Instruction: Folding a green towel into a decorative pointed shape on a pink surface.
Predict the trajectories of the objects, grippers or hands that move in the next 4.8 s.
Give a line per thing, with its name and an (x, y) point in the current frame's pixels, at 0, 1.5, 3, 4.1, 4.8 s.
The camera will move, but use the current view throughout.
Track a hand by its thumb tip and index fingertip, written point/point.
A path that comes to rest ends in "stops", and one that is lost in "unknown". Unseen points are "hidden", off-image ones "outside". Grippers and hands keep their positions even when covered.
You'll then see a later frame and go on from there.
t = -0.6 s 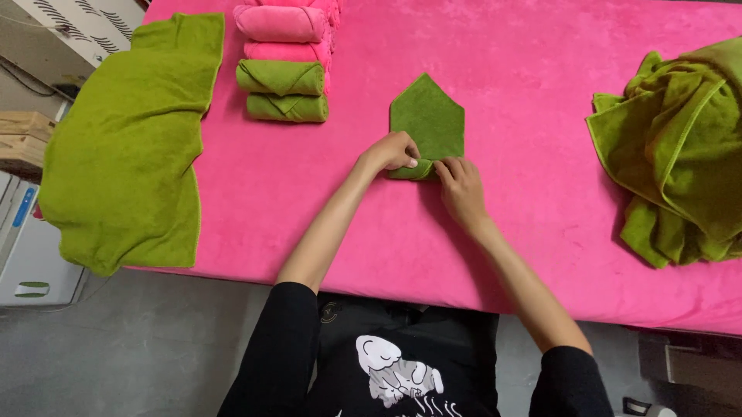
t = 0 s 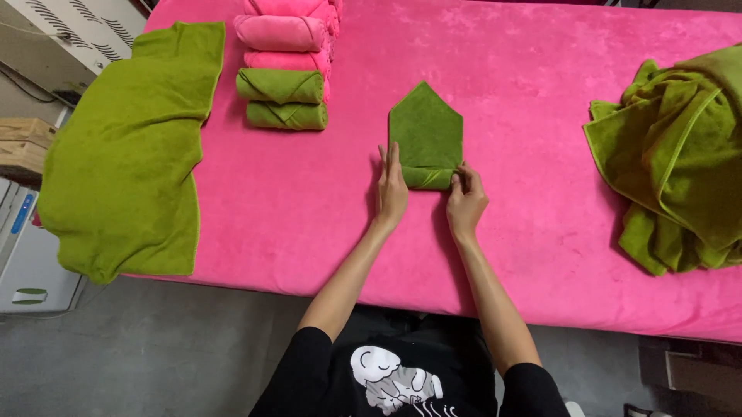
green towel with pointed fold: (425, 139) (427, 135) (427, 127) (423, 125) (423, 120)
left hand: (398, 168)/(395, 143) (414, 178)/(416, 164) (410, 157)/(412, 145) (407, 167)/(403, 138) (408, 161)/(402, 146)
right hand: (456, 175)/(460, 165) (437, 169)/(435, 160) (428, 159)/(429, 146) (413, 141)/(429, 146) (415, 134)/(430, 143)

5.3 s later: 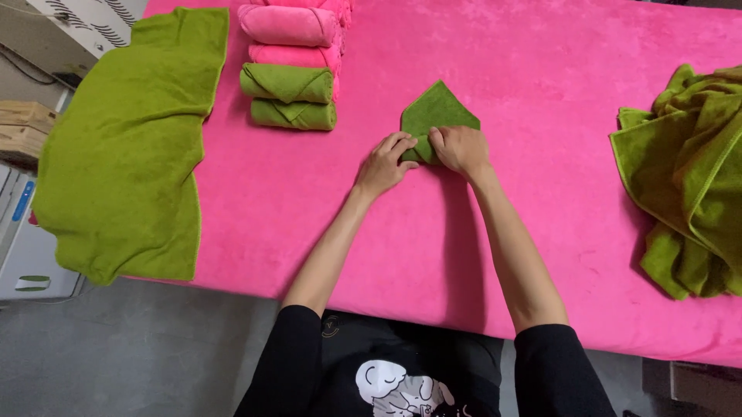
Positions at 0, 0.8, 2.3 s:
left hand: (420, 166)/(417, 142) (420, 155)/(414, 130) (407, 111)/(403, 105)
right hand: (430, 132)/(443, 144) (427, 141)/(435, 130) (423, 123)/(427, 111)

